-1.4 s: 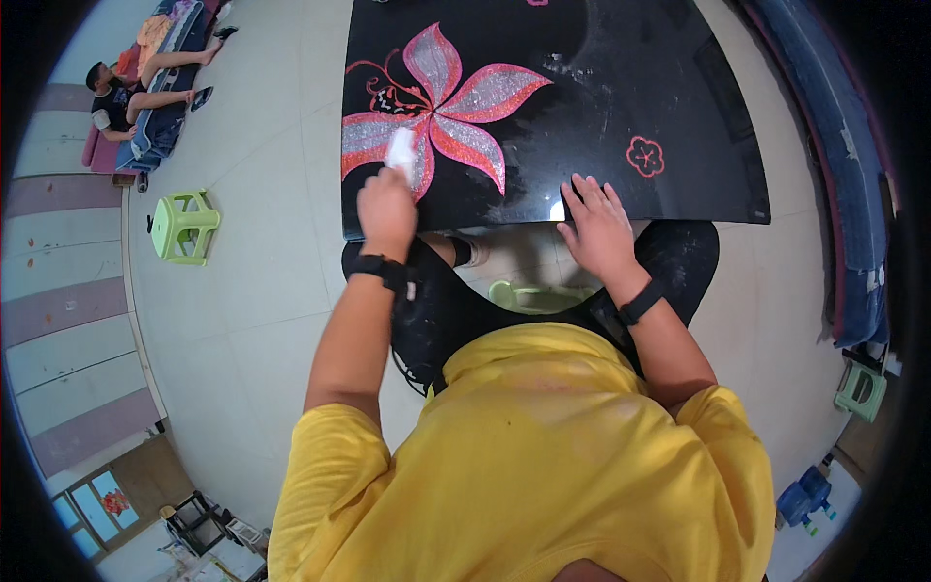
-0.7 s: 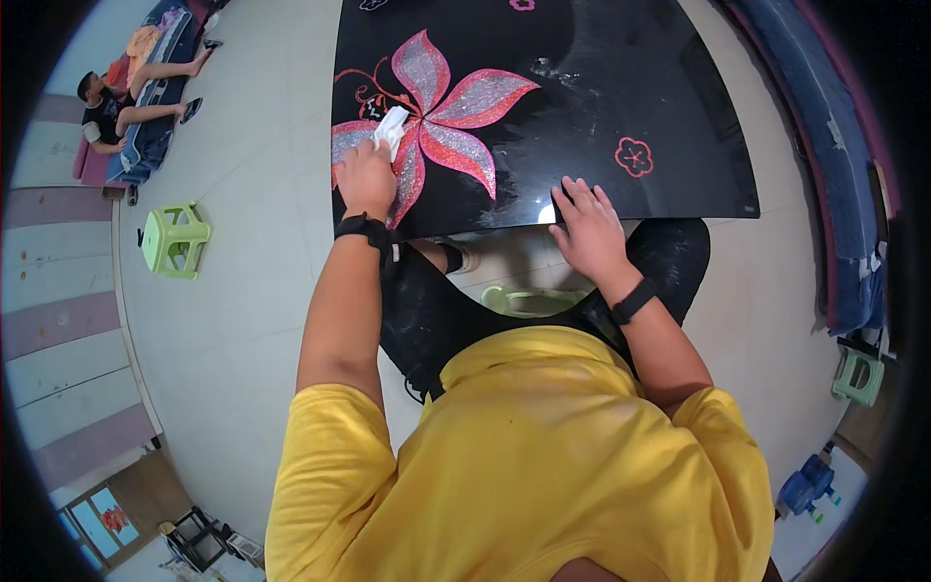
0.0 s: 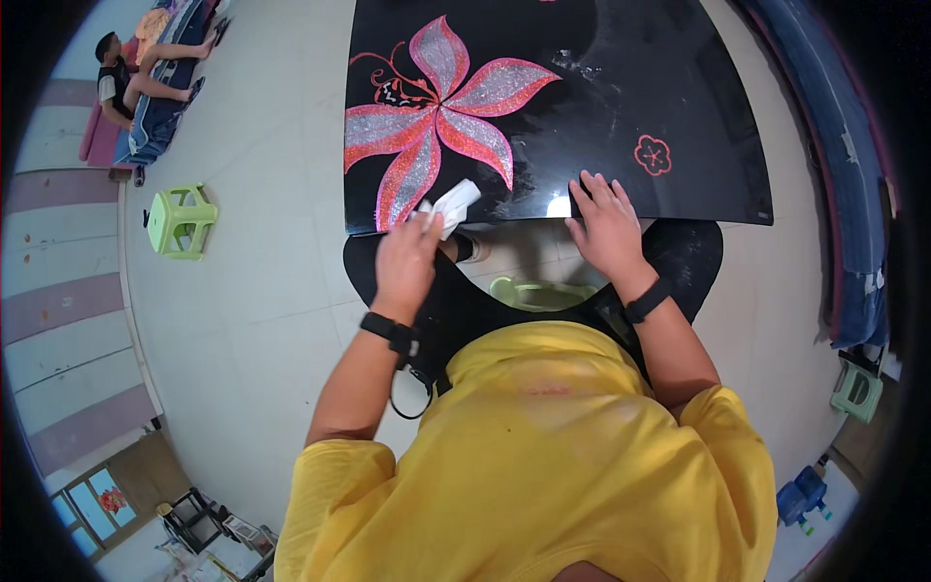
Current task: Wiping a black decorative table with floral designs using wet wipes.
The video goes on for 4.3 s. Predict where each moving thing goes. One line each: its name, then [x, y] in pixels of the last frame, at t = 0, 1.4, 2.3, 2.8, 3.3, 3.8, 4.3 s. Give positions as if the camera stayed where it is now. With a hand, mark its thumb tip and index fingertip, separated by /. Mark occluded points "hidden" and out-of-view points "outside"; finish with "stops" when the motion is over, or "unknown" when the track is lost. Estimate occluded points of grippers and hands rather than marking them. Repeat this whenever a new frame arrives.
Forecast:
crumpled white wet wipe: [452, 207] [419, 188] [415, 181] [420, 190] [417, 192] [392, 178] [522, 177]
left hand: [413, 237]/[423, 213] [406, 212]/[401, 209] [406, 206]/[401, 204] [407, 213]/[402, 212] [401, 214]/[401, 210] [371, 195]/[372, 175] [484, 198]/[489, 175]

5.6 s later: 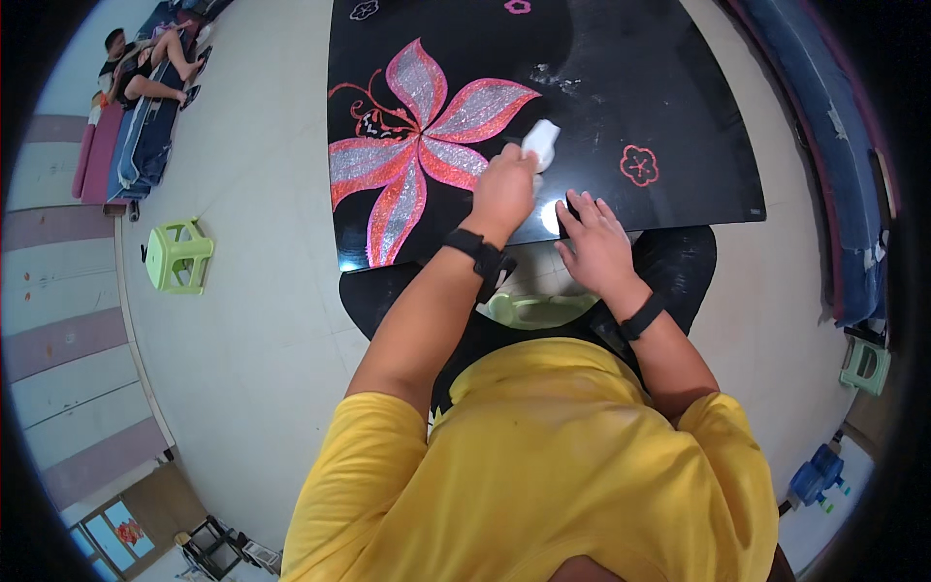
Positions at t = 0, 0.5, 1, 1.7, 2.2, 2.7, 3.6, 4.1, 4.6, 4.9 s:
crumpled white wet wipe: [540, 145] [362, 122] [456, 74] [615, 92] [508, 48] [437, 37] [534, 57] [580, 99] [418, 131] [552, 122]
left hand: [518, 171]/[521, 163] [373, 146]/[368, 141] [449, 96]/[444, 88] [598, 103]/[599, 94] [508, 70]/[500, 59] [445, 55]/[442, 54] [534, 73]/[537, 74] [577, 132]/[572, 107] [431, 157]/[425, 130] [551, 164]/[548, 130]

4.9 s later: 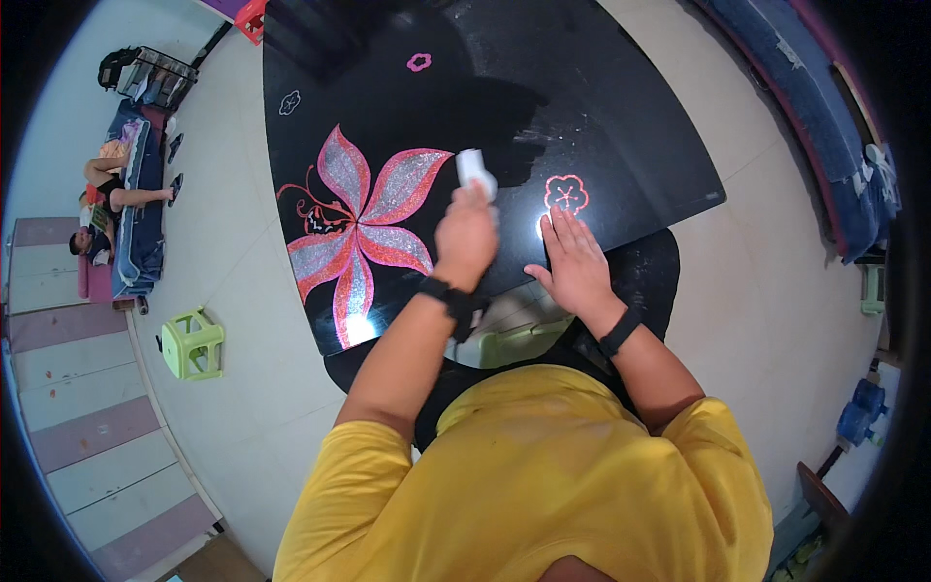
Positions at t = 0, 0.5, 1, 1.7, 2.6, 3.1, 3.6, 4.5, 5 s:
crumpled white wet wipe: [474, 173] [358, 239] [496, 188] [429, 272] [429, 271] [448, 225] [470, 215] [461, 211] [454, 223]
left hand: [483, 214]/[472, 182] [369, 265]/[360, 239] [505, 233]/[497, 196] [440, 308]/[441, 290] [440, 308]/[439, 298] [442, 248]/[442, 240] [470, 247]/[471, 239] [462, 250]/[460, 232] [465, 248]/[458, 245]

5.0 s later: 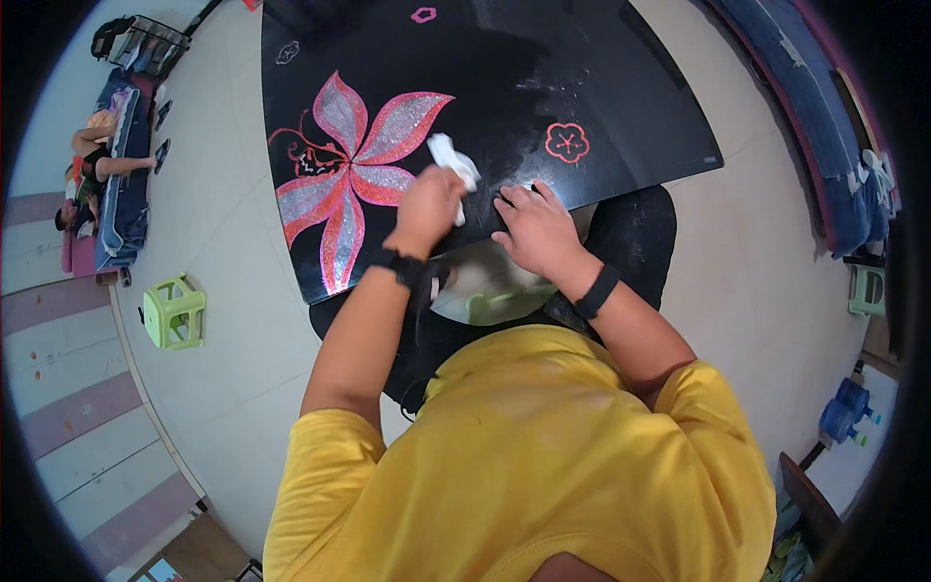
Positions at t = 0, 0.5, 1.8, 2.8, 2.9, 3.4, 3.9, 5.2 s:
crumpled white wet wipe: [454, 166] [475, 194] [470, 194] [433, 175] [440, 181] [439, 179] [448, 180] [371, 237]
left hand: [463, 191]/[456, 188] [478, 211]/[472, 208] [465, 213]/[458, 207] [443, 201]/[436, 197] [450, 208]/[445, 203] [450, 200]/[446, 199] [452, 195]/[445, 192] [376, 254]/[374, 243]
right hand: [501, 235]/[502, 200] [502, 237]/[503, 201] [504, 239]/[502, 199] [501, 237]/[501, 198] [501, 236]/[501, 200] [497, 222]/[504, 205] [498, 218]/[503, 207] [494, 259]/[488, 208]

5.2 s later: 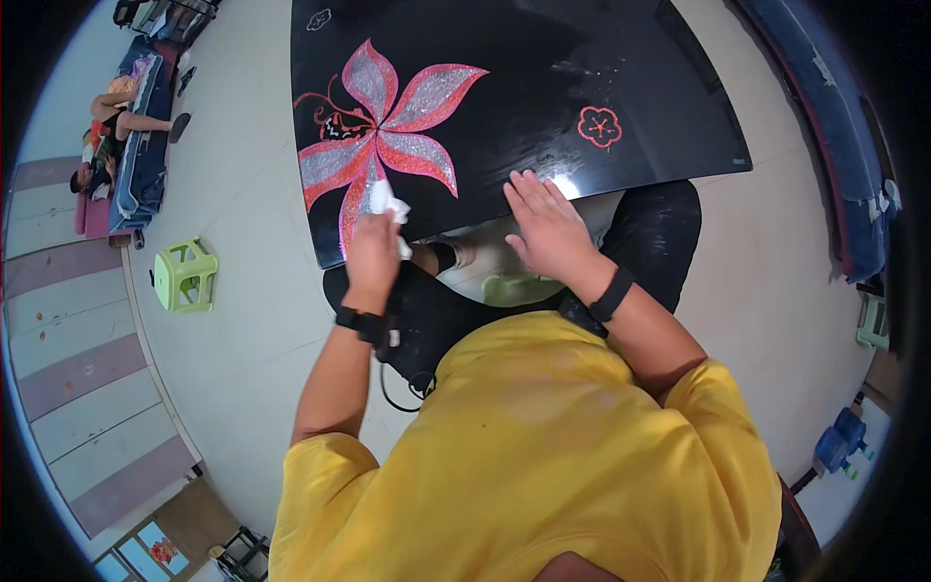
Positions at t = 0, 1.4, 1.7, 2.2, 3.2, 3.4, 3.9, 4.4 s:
crumpled white wet wipe: [388, 208] [493, 189] [458, 203] [505, 157] [385, 168] [382, 186] [494, 143] [471, 184]
left hand: [393, 225]/[391, 214] [472, 234]/[480, 217] [444, 238]/[453, 219] [495, 197]/[501, 181] [388, 192]/[392, 168] [397, 205]/[393, 187] [487, 173]/[494, 147] [463, 213]/[470, 187]
right hand: [513, 237]/[511, 185] [512, 238]/[506, 191] [514, 237]/[509, 189] [516, 231]/[518, 180] [560, 214]/[575, 163] [558, 212]/[573, 159] [573, 203]/[582, 157] [609, 220]/[615, 150]

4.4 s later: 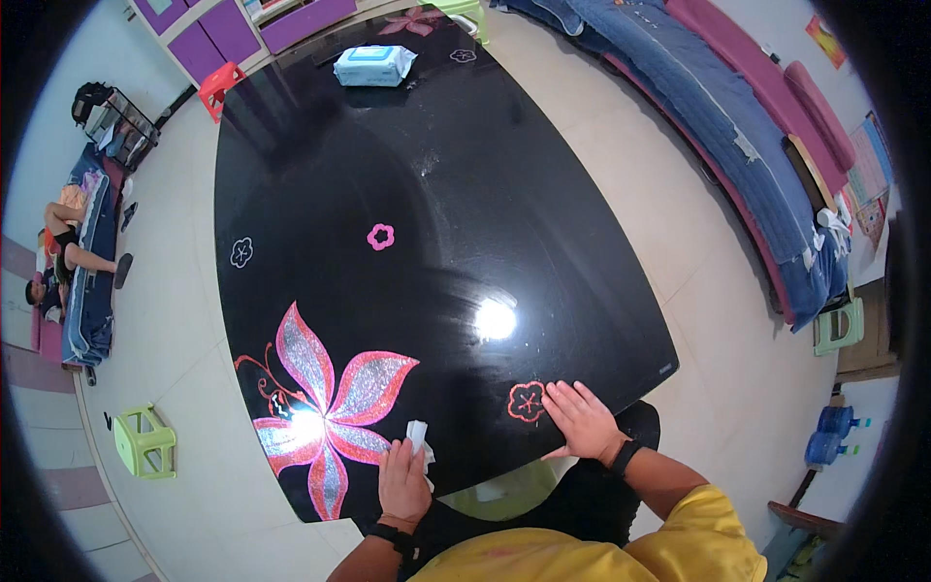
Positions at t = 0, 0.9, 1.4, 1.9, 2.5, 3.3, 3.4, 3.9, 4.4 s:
crumpled white wet wipe: [419, 442] [415, 457] [431, 443] [404, 459] [381, 471] [507, 420] [516, 409] [534, 408] [532, 415]
light green plastic stool: [502, 495] [502, 495] [502, 495] [612, 501] [632, 543] [670, 418] [678, 405] [698, 357] [697, 304]
left hand: [417, 468]/[419, 447] [409, 476]/[415, 455] [425, 469]/[429, 448] [406, 480]/[402, 457] [402, 491]/[385, 467] [534, 437]/[505, 414] [540, 434]/[511, 411] [556, 428]/[530, 409] [552, 436]/[529, 416]
right hand: [546, 454]/[547, 395] [550, 459]/[545, 405] [569, 456]/[558, 394] [627, 488]/[606, 473] [633, 516]/[618, 493] [671, 394]/[640, 366] [676, 384]/[646, 358] [674, 342]/[642, 329] [685, 296]/[650, 296]

